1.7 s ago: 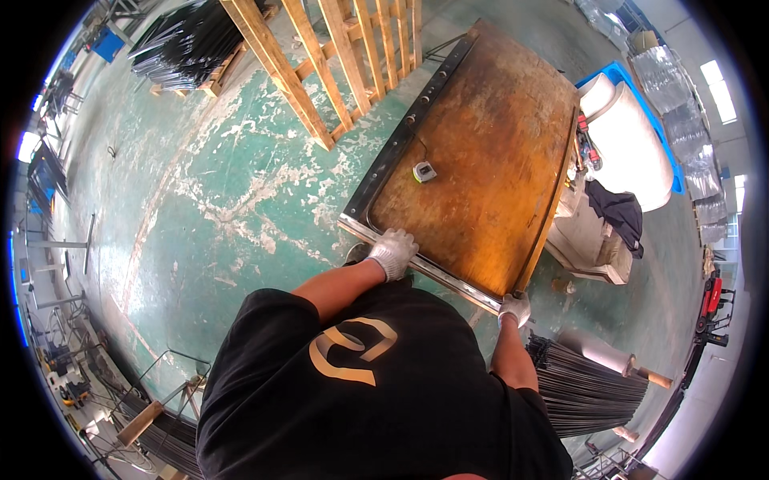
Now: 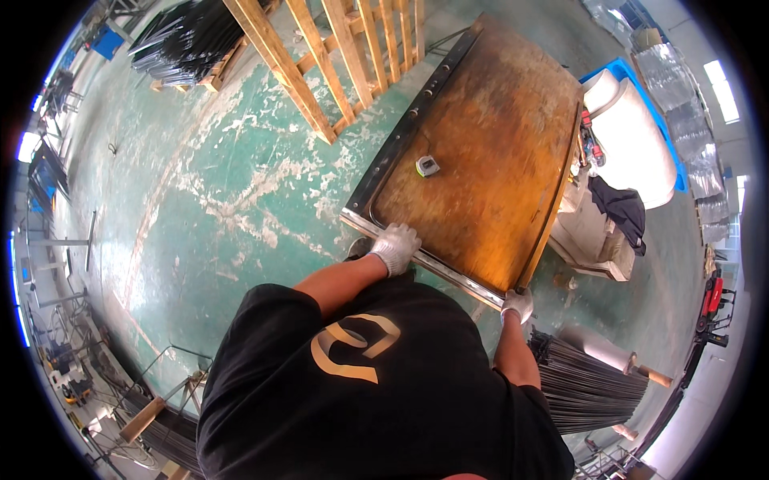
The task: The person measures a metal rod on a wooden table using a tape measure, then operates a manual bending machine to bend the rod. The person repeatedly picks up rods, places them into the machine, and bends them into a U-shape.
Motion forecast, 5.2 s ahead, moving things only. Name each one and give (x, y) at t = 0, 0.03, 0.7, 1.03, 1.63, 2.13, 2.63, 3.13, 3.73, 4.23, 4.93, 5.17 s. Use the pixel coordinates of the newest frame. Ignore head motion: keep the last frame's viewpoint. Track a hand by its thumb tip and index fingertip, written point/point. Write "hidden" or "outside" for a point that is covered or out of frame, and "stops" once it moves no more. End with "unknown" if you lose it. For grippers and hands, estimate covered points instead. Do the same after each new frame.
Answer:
U-shaped black metal rod: (440, 260) (440, 260) (441, 261) (449, 264) (508, 182) (336, 176) (439, 258) stops
left hand: (407, 254)/(410, 247) (408, 254)/(411, 247) (414, 255)/(417, 247) (433, 261)/(434, 250) (529, 205)/(512, 190) outside (367, 200)/(365, 199) (378, 214)/(371, 209) (398, 245)/(402, 240) stops
right hand: (513, 293)/(519, 289) (513, 293)/(519, 289) (517, 287)/(523, 287) (532, 288)/(528, 282) (502, 191)/(494, 167) (424, 184)/(412, 193) (530, 254)/(525, 259) (529, 265)/(530, 267) (512, 289)/(520, 283) stops

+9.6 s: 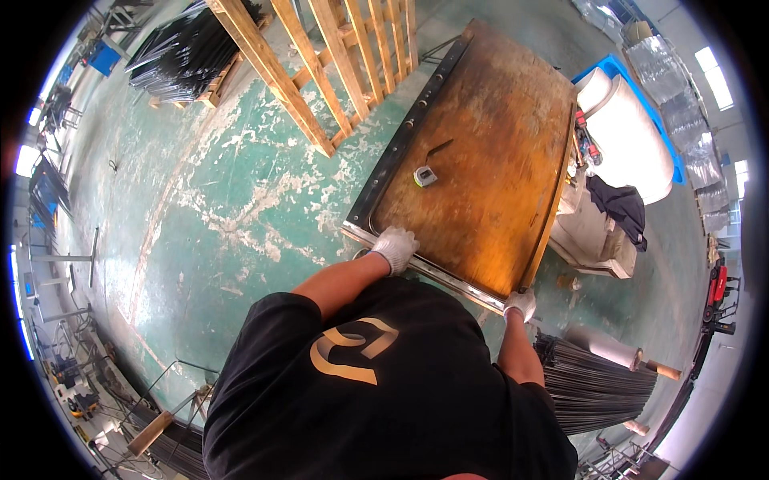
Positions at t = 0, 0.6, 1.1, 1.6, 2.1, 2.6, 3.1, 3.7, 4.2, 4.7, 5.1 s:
left hand: (407, 254)/(408, 251) (408, 254)/(408, 251) (405, 255)/(408, 250) (371, 260)/(367, 255) (308, 307)/(306, 305) (252, 328)/(255, 327) (209, 335)/(215, 338) (129, 314)/(134, 315) (96, 315)/(100, 315) (72, 313)/(75, 315) (57, 317)/(58, 318)
right hand: (519, 295)/(523, 289) (518, 295)/(523, 290) (518, 295)/(522, 289) (515, 283)/(526, 279) (423, 186)/(428, 164) (323, 188)/(328, 171) (225, 216)/(229, 209) (108, 237)/(111, 233) (131, 223)/(135, 221) (67, 269)/(70, 266) (59, 285)/(61, 283)

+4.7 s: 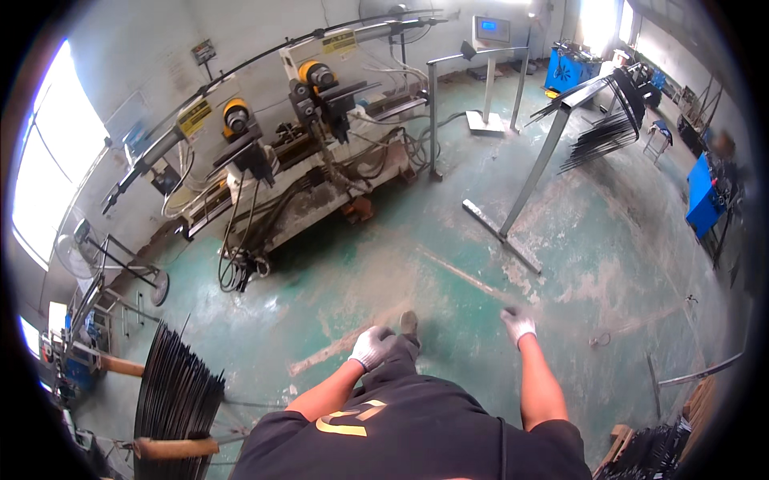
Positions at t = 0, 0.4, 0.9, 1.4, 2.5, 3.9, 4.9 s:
left hand: (393, 338)/(391, 334) (415, 189)/(413, 189) (432, 107)/(431, 108) (430, 69)/(428, 68) (421, 70)/(420, 72) (422, 69)/(421, 71) (317, 36)/(309, 40)
right hand: (501, 315)/(506, 312) (485, 224)/(487, 225) (479, 103)/(477, 106) (463, 38)/(461, 40) (428, 24)/(430, 14) (430, 27)/(432, 14) (447, 24)/(450, 13)

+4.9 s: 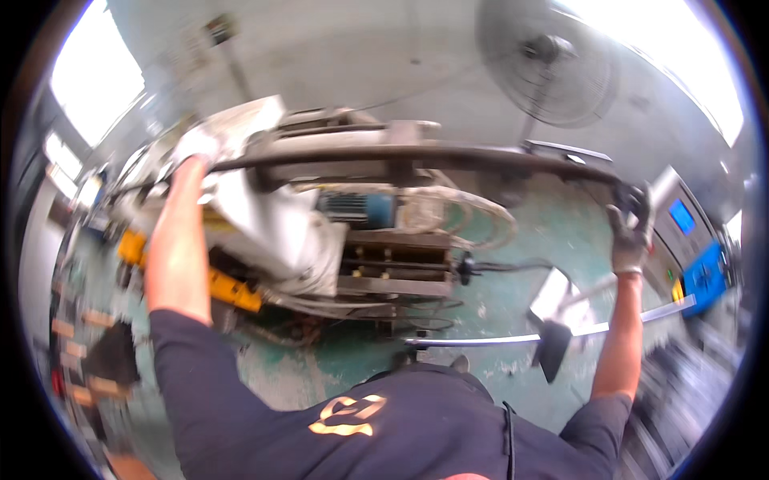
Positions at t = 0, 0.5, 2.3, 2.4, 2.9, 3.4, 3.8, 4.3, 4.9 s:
metal hex key: hidden hidden hidden hidden hidden hidden (202, 359) (155, 381) (105, 349)
left hand: (218, 136)/(211, 138) (211, 144)/(208, 143) (224, 138)/(222, 139) (228, 142)/(227, 139) (219, 121)/(216, 119) (231, 212)/(227, 192) (209, 379)/(200, 359) (155, 389)/(148, 380) (102, 346)/(102, 344)
right hand: (610, 208)/(642, 183) (623, 278)/(647, 261) (603, 301)/(617, 275) (607, 305)/(620, 276) (614, 302)/(625, 265) (505, 311)/(484, 256) (188, 384)/(179, 332) (143, 360)/(141, 354) (109, 336)/(111, 334)

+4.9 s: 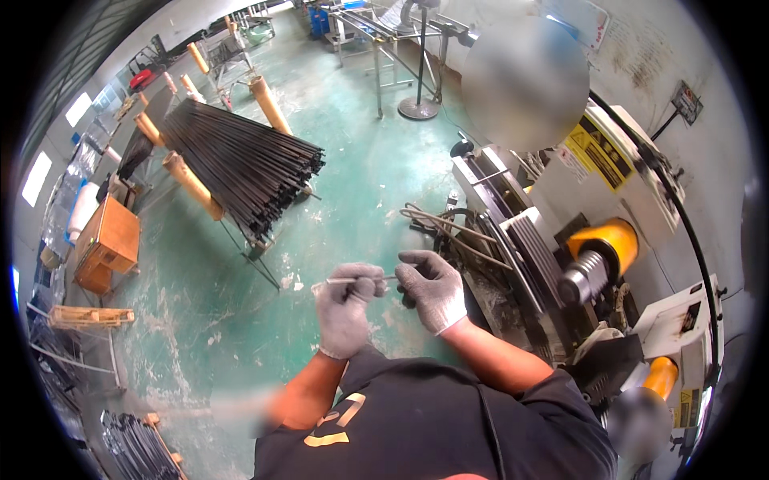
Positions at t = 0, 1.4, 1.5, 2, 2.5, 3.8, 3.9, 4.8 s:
metal hex key: (361, 280) (442, 48) (444, 44) (447, 42) (441, 45) (441, 51) (442, 52) (446, 39)
left hand: (372, 279)/(374, 274) (418, 52)/(422, 55) (431, 44)/(435, 48) (459, 34)/(470, 46) (458, 27)/(464, 43) (459, 35)/(461, 45) (459, 34)/(461, 45) (465, 39)/(460, 48)
right hand: (400, 269)/(400, 262) (439, 46)/(439, 52) (441, 42)/(441, 47) (443, 40)/(443, 45) (443, 43)/(442, 46) (427, 45)/(427, 50) (427, 46)/(426, 51) (441, 41)/(446, 41)

